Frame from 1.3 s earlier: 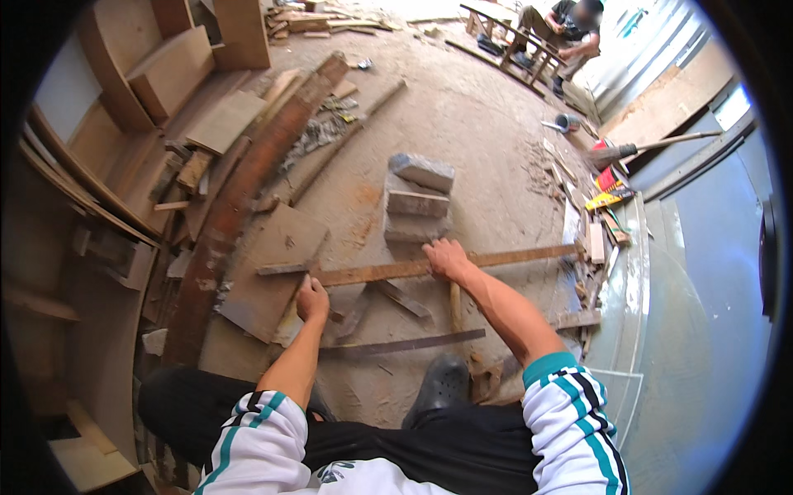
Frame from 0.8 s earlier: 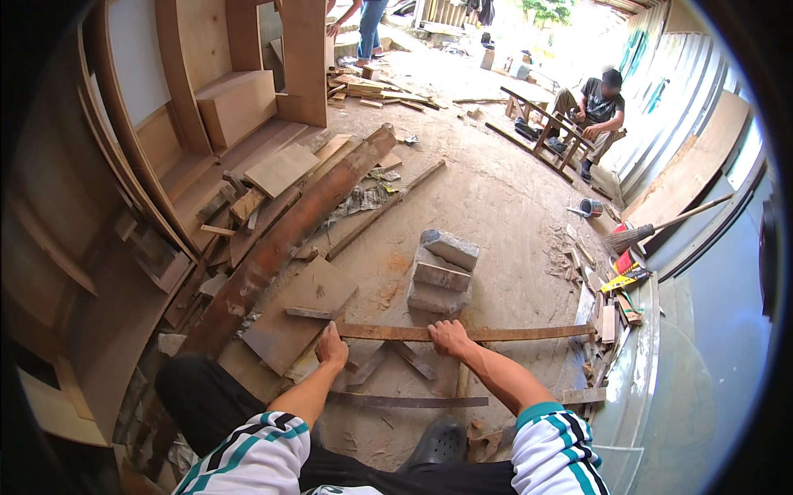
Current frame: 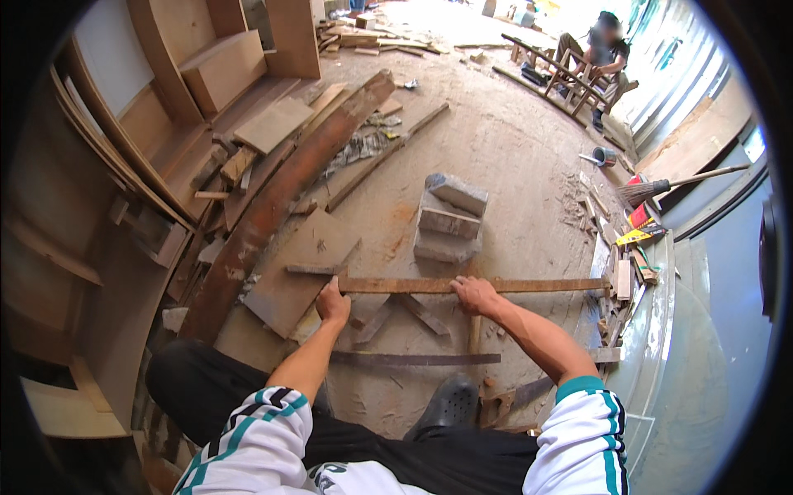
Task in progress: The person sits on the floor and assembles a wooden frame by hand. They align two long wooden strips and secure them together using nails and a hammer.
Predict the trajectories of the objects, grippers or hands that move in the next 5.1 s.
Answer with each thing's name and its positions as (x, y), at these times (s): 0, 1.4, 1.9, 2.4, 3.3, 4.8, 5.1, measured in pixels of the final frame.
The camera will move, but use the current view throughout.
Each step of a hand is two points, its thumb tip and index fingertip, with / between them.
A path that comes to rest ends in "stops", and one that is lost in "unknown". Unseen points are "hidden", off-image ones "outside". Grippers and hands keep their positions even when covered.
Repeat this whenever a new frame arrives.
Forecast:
long brown wooden strip: (481, 286) (460, 283) (456, 281) (446, 272) stops
shorter dark wooden strip: (414, 360) (414, 360) (421, 351) (434, 310) (415, 303) (425, 278) (423, 280)
left hand: (342, 295)/(335, 276) (342, 300)/(332, 285) (341, 300)/(331, 286) (338, 277)/(337, 286) (416, 310)/(408, 304) (420, 286)/(422, 285) (422, 286)/(421, 283)
right hand: (462, 301)/(456, 288) (434, 352)/(436, 336) (446, 358)/(442, 348) (461, 322)/(466, 305) (435, 315)/(437, 289) (438, 294)/(443, 279) (427, 293)/(428, 273)

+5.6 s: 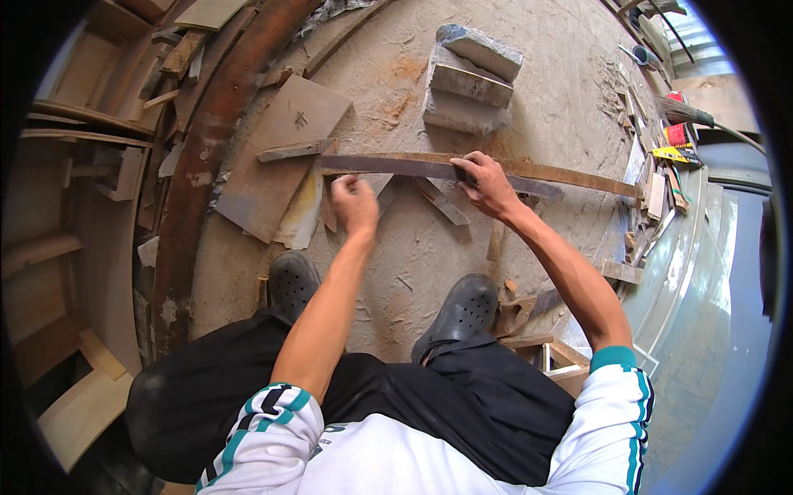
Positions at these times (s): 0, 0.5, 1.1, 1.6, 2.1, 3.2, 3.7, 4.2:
left hand: (359, 179)/(352, 176) (326, 180)/(318, 176) (323, 168)/(319, 165) (324, 166)/(318, 167) stops

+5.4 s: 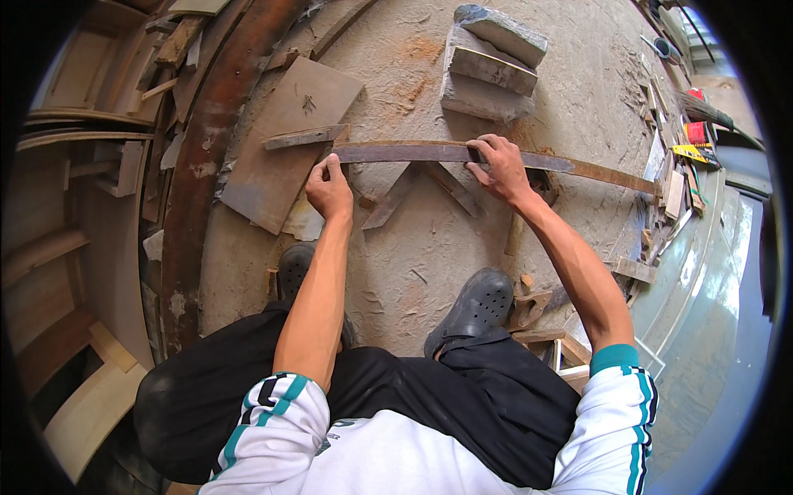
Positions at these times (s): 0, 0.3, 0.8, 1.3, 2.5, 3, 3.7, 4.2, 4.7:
long brown wooden strip: (501, 150) (501, 150) (501, 150) (501, 150) (504, 151) (502, 154) (532, 160) (519, 169) (516, 170)
shorter dark wooden strip: (454, 153) (453, 154) (453, 154) (454, 154) (449, 152) (444, 149) (469, 145) (461, 163) (460, 167)
L-shaped wooden corner piece: (331, 134) (331, 134) (331, 134) (331, 134) (331, 134) (325, 134) (365, 130) (378, 139) (380, 142)
left hand: (333, 153)/(332, 159) (333, 153)/(332, 160) (332, 154)/(331, 160) (333, 153)/(330, 159) (331, 153)/(332, 159) (331, 160)/(327, 158) (330, 170)/(331, 150) (342, 176)/(342, 156) (354, 183)/(348, 157)
right hand: (470, 166)/(470, 143) (468, 166)/(470, 145) (457, 166)/(467, 143) (449, 165)/(452, 144) (458, 166)/(450, 139) (450, 163)/(442, 137) (471, 158)/(459, 128) (468, 172)/(449, 146) (465, 175)/(447, 151)

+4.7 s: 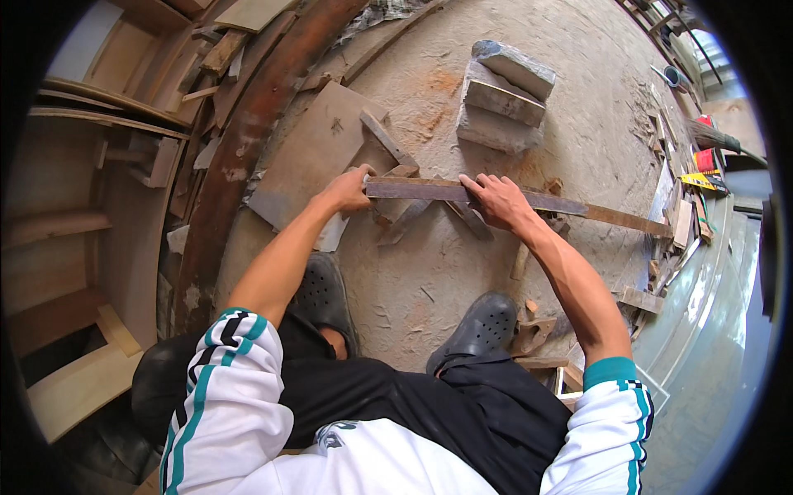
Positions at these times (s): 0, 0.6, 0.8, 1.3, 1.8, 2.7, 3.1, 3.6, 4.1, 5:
long brown wooden strip: (523, 196) (534, 205) (532, 201) (542, 189) (492, 63) (439, 79) stops
shorter dark wooden strip: (473, 193) (486, 243) (480, 250) stops
L-shaped wooden corner piece: (401, 166) (401, 168) (397, 167) (398, 129) (352, 134) (387, 155) (388, 167) (395, 170) stops
left hand: (375, 203)/(371, 179) (398, 185)/(384, 204) (392, 182)/(381, 200) (393, 160)/(384, 174) (366, 153)/(375, 179) (389, 171)/(418, 181) (397, 189)/(413, 186) (397, 196)/(411, 197) (405, 187)/(410, 190) (408, 186)/(412, 187)
right hand: (478, 202)/(463, 178) (472, 252)/(465, 233) (465, 244)/(474, 214) (514, 175)/(494, 181) (441, 78)/(450, 83) (415, 150)/(415, 148) (415, 162)/(422, 156) (411, 178)/(417, 164) stops

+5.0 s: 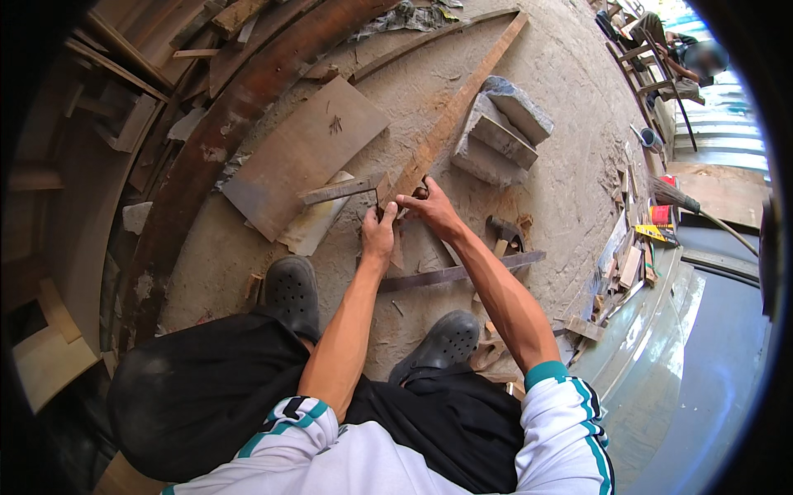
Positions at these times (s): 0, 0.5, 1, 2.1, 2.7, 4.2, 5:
long brown wooden strip: (454, 111) (444, 106) (415, 74) (482, 203) (484, 206) (491, 207) (490, 208)
shorter dark wooden strip: (456, 273) (456, 273) (456, 273) (456, 273) (456, 273) (470, 239) (480, 218)
L-shaped wooden corner piece: (379, 184) (363, 171) (312, 118) (364, 150) (365, 158) (363, 153) (370, 156)
left hand: (393, 201)/(393, 202) (378, 192)/(376, 194) (327, 147)/(330, 153) (370, 172)/(348, 162) (362, 183)/(349, 164) (355, 187)/(351, 162) (353, 172)/(358, 177)
right hand: (399, 197)/(407, 181) (431, 157)/(434, 120) (412, 76)/(408, 67) (458, 199)/(455, 189) (451, 208)/(448, 188) (479, 253)/(487, 237) (487, 231)/(498, 222)

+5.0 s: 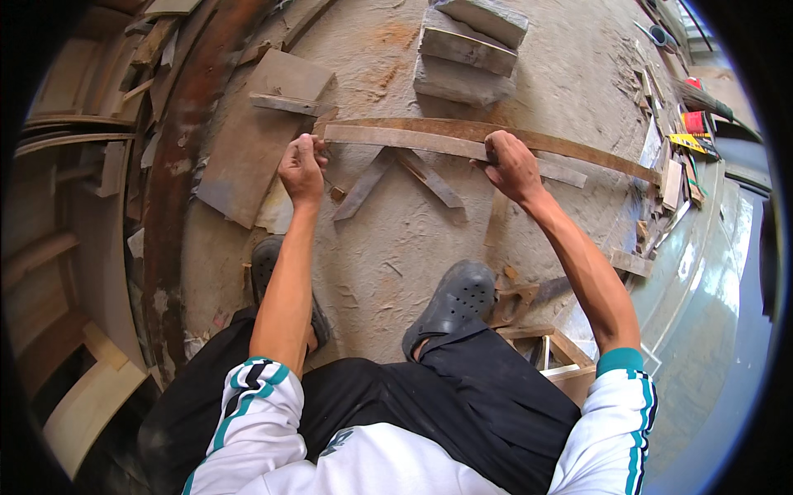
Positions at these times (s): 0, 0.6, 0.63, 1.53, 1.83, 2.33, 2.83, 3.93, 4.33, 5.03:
shorter dark wooden strip: (458, 146) (442, 138) (443, 138) (437, 135) (441, 137) (444, 137) (446, 136) (442, 142) (435, 147) (449, 144)
L-shaped wooden corner piece: (320, 113) (320, 113) (320, 113) (320, 113) (320, 113) (320, 113) (320, 113) (314, 112) (263, 114) (264, 113)
left hand: (305, 136)/(316, 139) (310, 157)/(303, 140) (313, 158)/(305, 140) (319, 142)/(316, 139) (314, 142)/(311, 139) (312, 140)/(308, 141) (313, 140)/(311, 140) (310, 154)/(296, 134) (277, 147)/(261, 133) (333, 170)/(329, 165)
right hand: (482, 160)/(491, 148) (464, 151)/(464, 130) (465, 151)/(464, 130) (464, 153)/(464, 129) (462, 152)/(464, 128) (471, 151)/(474, 130) (470, 151)/(473, 128) (481, 155)/(463, 122) (476, 157)/(455, 126) (491, 157)/(472, 124)

